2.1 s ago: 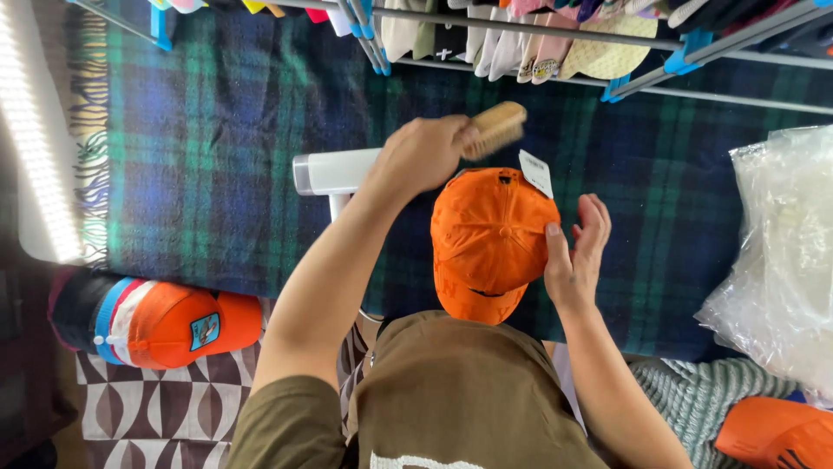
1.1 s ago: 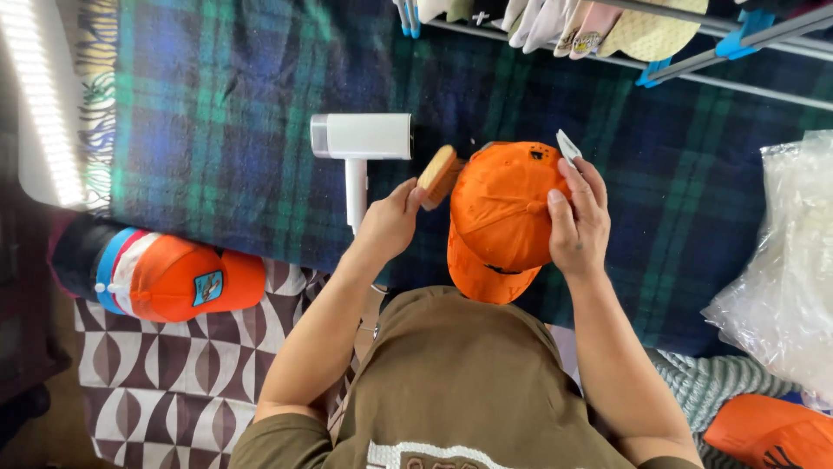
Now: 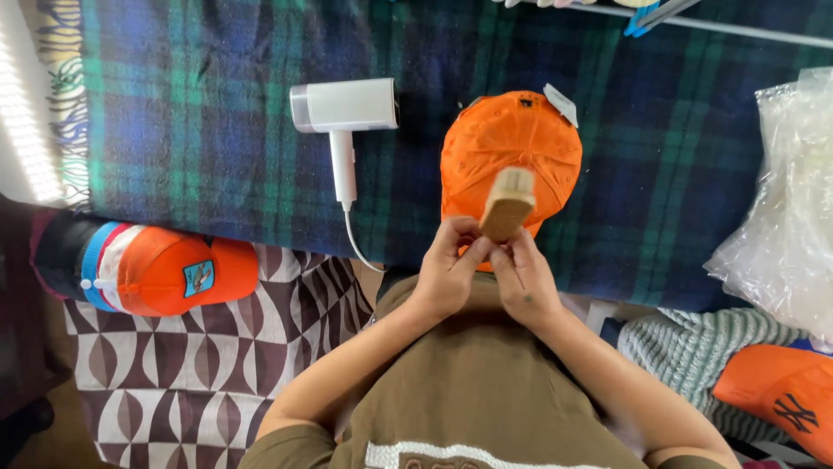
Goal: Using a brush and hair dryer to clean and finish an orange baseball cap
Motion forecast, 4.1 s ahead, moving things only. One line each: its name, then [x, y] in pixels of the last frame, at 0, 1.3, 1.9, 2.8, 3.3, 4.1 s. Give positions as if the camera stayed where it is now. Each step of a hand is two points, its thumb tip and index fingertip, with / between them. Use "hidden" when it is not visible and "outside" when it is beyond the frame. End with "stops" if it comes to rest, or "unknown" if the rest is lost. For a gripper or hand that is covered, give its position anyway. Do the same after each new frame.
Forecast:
wooden brush: [506, 208] [443, 219] [449, 253] [498, 246] [533, 244] [570, 200]
left hand: [481, 239]/[479, 230] [397, 218]/[443, 225] [420, 209]/[441, 222] [440, 220]/[446, 223] stops
right hand: [500, 243]/[494, 238] [471, 252]/[447, 218] [458, 274]/[486, 270] [518, 258]/[538, 256] [541, 254]/[567, 251] [577, 225]/[582, 241]

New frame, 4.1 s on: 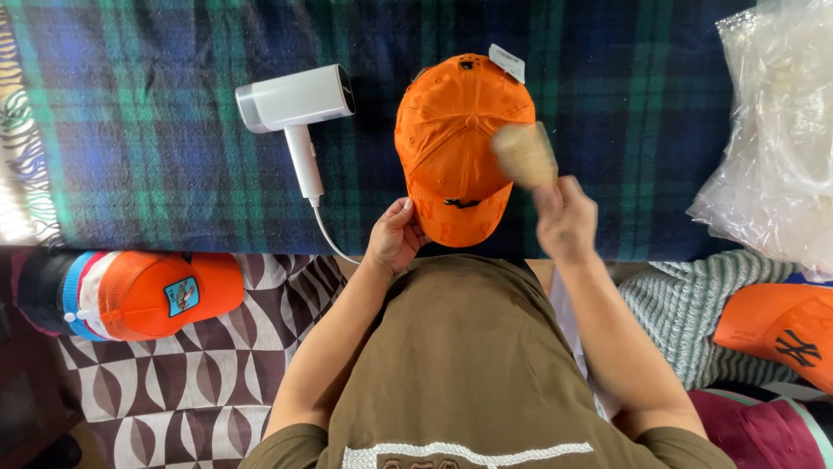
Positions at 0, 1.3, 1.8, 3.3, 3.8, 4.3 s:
wooden brush: [531, 162] [569, 150] [558, 134] [430, 222] [433, 185] [381, 188]
left hand: [408, 203]/[415, 205] [410, 202]/[416, 205] [410, 200]/[415, 202] [409, 201]/[418, 200] [435, 216]/[421, 187] [386, 211]/[376, 201]
right hand: [541, 186]/[549, 202] [584, 168]/[554, 206] [575, 144]/[551, 181] [448, 245]/[488, 247] [484, 222]/[483, 220] [524, 154]/[529, 147]

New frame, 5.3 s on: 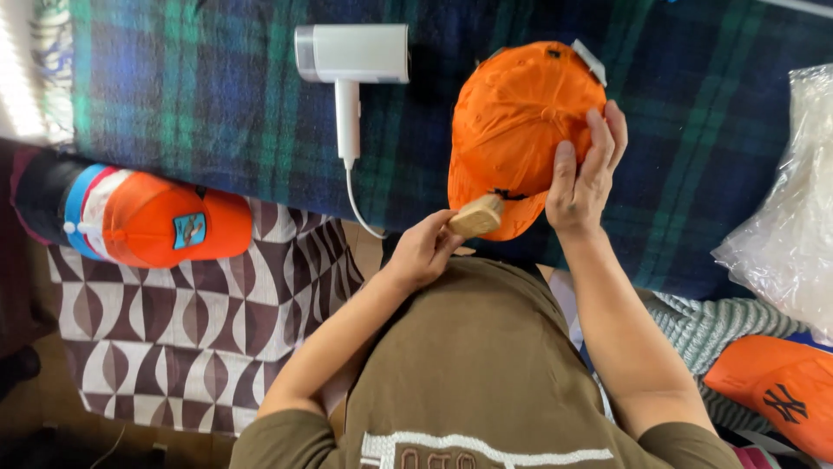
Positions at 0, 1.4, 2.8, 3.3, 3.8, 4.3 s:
orange baseball cap with black logo and tag: [523, 134] [526, 130] [524, 153] [522, 142] [528, 137] [535, 133]
wooden brush: [474, 219] [463, 220] [673, 88] [611, 102] [644, 103] [686, 124]
left hand: [466, 240]/[457, 215] [414, 214]/[415, 205] [614, 75]/[612, 67] [587, 52]/[598, 77] [609, 52]/[606, 71] [621, 47]/[610, 71]
right hand: [570, 138]/[590, 111] [479, 252]/[488, 229] [683, 117]/[676, 133] [639, 129]/[643, 126] [671, 128]/[682, 138] [705, 145]/[715, 157]

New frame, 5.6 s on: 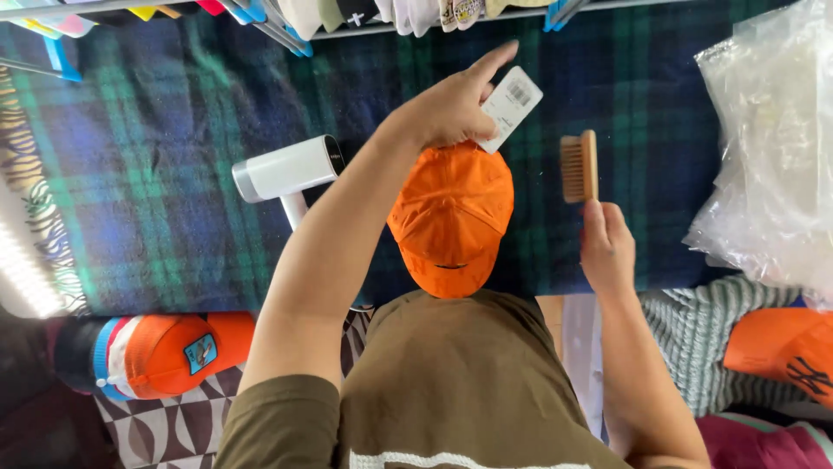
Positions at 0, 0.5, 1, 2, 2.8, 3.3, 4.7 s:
orange baseball cap with black logo and tag: [450, 218] [466, 214] [461, 214] [436, 211] [436, 211] [420, 227] [418, 232]
wooden brush: [583, 176] [518, 153] [529, 160] [569, 120] [388, 180] [405, 176] [397, 153]
left hand: [487, 133]/[511, 45] [437, 209]/[459, 199] [442, 207]/[461, 201] [470, 134]/[478, 95] [439, 210]/[426, 179] [400, 207]/[379, 163] [379, 180]/[372, 146]
right hand: [595, 203]/[582, 224] [534, 164]/[541, 184] [552, 184]/[533, 202] [582, 146]/[567, 166] [427, 231]/[423, 203] [466, 179]/[469, 158] [484, 170]/[481, 144]

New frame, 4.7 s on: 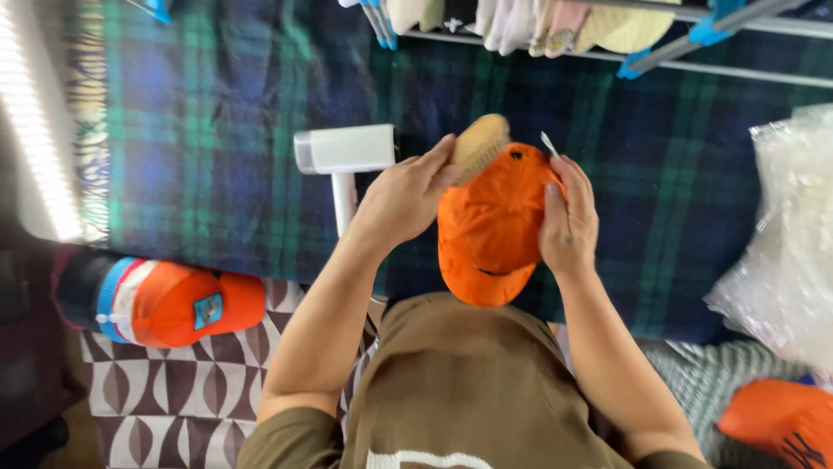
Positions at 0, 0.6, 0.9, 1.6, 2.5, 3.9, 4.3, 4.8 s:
orange baseball cap with black logo and tag: [492, 224] [502, 221] [501, 221] [502, 231] [507, 229] [522, 128] [521, 128] [520, 257]
wooden brush: [475, 150] [435, 200] [431, 213] [459, 185] [607, 232] [634, 87] [650, 94] [684, 217]
left hand: [454, 170]/[450, 138] [424, 217]/[420, 189] [423, 232]/[414, 203] [448, 181]/[439, 150] [441, 200]/[444, 178] [457, 95]/[458, 83] [443, 107]/[447, 108] [445, 200]/[445, 198]
right hand: [554, 184]/[555, 159] [561, 194]/[575, 163] [567, 195]/[571, 165] [565, 194]/[583, 164] [614, 246]/[614, 262] [603, 110]/[586, 110] [599, 106]/[597, 124] [615, 236]/[623, 249]

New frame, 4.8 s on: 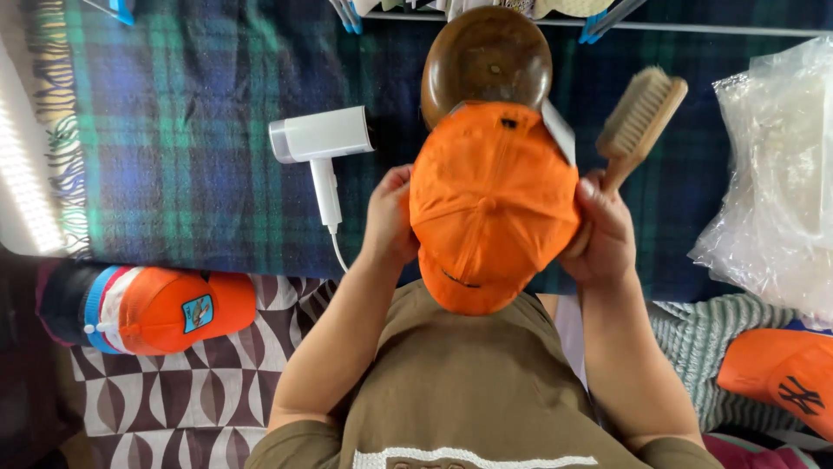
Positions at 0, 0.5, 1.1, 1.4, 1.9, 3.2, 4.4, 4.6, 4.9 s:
orange baseball cap with black logo and tag: [492, 208] [506, 218] [456, 218] [451, 217] [445, 219] [380, 227] [473, 240] [469, 251] [465, 282]
wooden brush: [634, 133] [566, 228] [562, 211] [530, 208] [519, 215] [519, 215] [609, 217] [643, 242] [495, 247]
white curved cardboard cap insert: hidden hidden [454, 235] [454, 235] [480, 213] [482, 185] [448, 179] stops
left hand: [419, 174]/[420, 172] [475, 312]/[459, 258] [410, 280]/[406, 259] [408, 284]/[404, 263] [415, 282]/[402, 235] [374, 299]/[364, 271] [400, 258]/[400, 249] [428, 251]/[421, 251] [484, 239]/[467, 225]
right hand: [584, 185]/[593, 197] [527, 217]/[535, 218] [545, 235]/[552, 220] [532, 228]/[560, 210] [410, 231]/[401, 216] [539, 167]/[536, 164] [603, 245]/[618, 238] [616, 260]/[653, 234] [495, 251]/[514, 211]

